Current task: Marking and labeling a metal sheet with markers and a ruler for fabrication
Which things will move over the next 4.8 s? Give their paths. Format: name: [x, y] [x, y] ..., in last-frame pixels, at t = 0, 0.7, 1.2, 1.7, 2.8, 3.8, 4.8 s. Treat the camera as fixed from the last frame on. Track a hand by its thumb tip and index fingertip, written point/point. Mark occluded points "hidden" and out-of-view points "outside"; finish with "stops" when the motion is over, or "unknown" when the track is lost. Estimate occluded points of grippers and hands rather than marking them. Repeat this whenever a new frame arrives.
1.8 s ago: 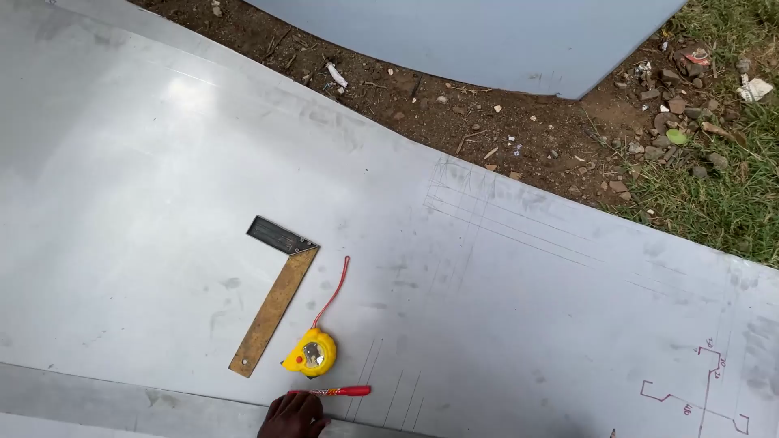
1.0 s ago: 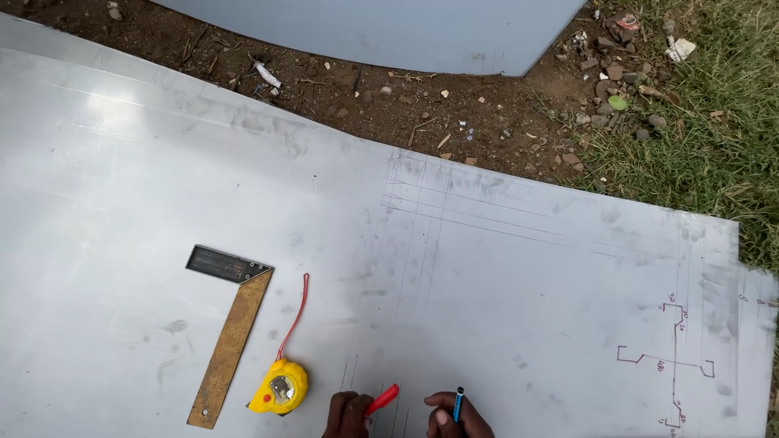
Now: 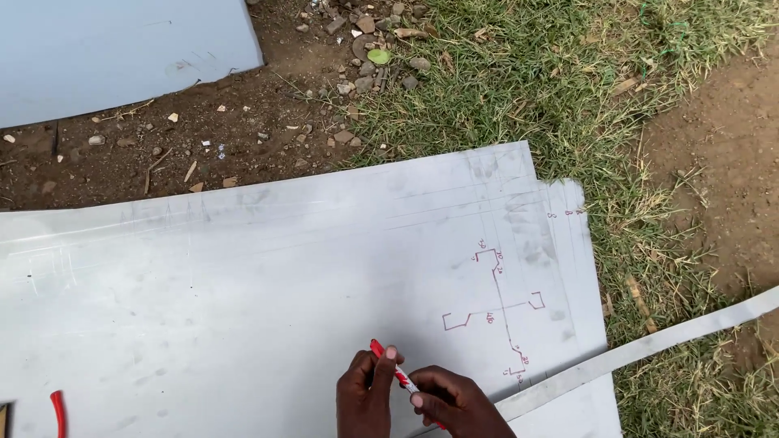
red marker pen: [410, 388] [314, 369] [239, 262] [269, 264] [249, 262] stops
red marker cap: [379, 350] [208, 348] [162, 332] [166, 341] [197, 351] stops
blue pencil with black end: [259, 359] [186, 340] [127, 338] [142, 327] [167, 345] stops
left hand: [390, 350]/[403, 371] [190, 345]/[218, 366] [131, 332]/[157, 326] [152, 328]/[175, 324] [180, 337]/[199, 332] stops
right hand: [412, 396]/[405, 394] [295, 352]/[298, 332] [206, 261]/[210, 267] [234, 254]/[239, 262] [211, 258]/[217, 259] [215, 259]/[218, 263] [220, 261]/[221, 268]

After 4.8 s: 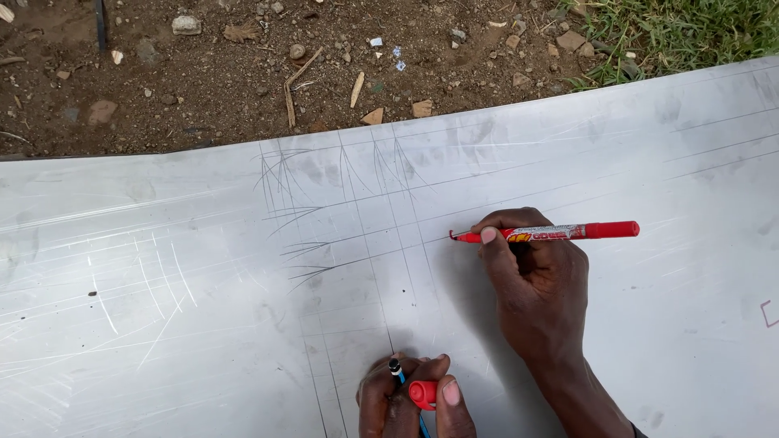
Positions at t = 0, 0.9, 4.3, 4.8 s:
red marker pen: [547, 232] [558, 231] [531, 114] [526, 117]
right hand: [489, 232]/[479, 246] [499, 220]/[488, 238] [469, 117]/[460, 114] [468, 118]/[457, 120]

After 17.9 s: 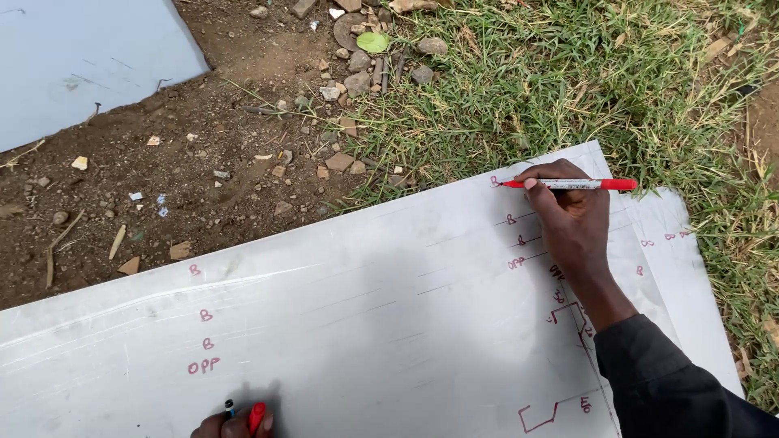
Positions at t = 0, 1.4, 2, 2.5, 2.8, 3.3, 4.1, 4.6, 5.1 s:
red marker pen: [568, 184] outside outside outside outside outside outside outside outside
right hand: [531, 180]/[518, 186] outside outside outside outside outside outside outside outside

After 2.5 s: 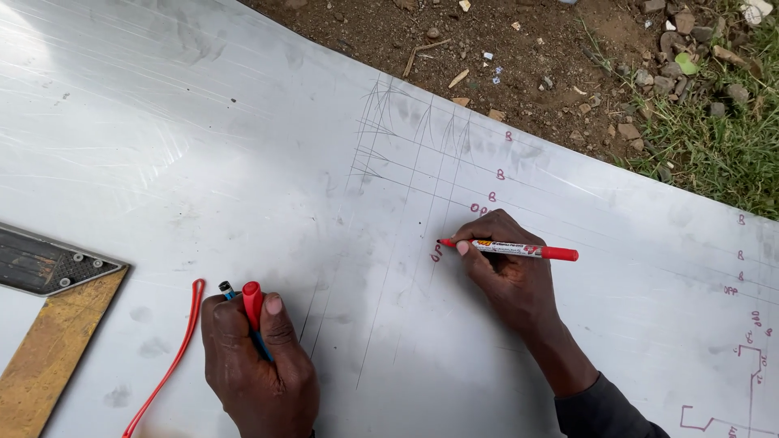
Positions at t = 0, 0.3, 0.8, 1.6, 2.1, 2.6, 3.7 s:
red marker pen: [508, 248] [507, 247] [489, 227] [459, 212] [455, 213] [421, 200] [426, 177]
red marker cap: [252, 303] [249, 297] [249, 294] [248, 294] [248, 292] [247, 290] [251, 286]
blue pencil with black end: [248, 325] [246, 320] [244, 315] [242, 316] [242, 313] [240, 313] [245, 307]
left hand: [266, 302]/[260, 300] [262, 294]/[259, 296] [263, 295]/[257, 287] [259, 294]/[256, 295] [258, 293]/[259, 294] [254, 291]/[258, 298] [262, 285]/[260, 283]
right hand: [462, 245]/[455, 246] [461, 241]/[457, 247] [445, 231]/[438, 239] [410, 215]/[403, 219] [408, 218]/[401, 228] [370, 209]/[362, 206] [379, 184]/[372, 189]

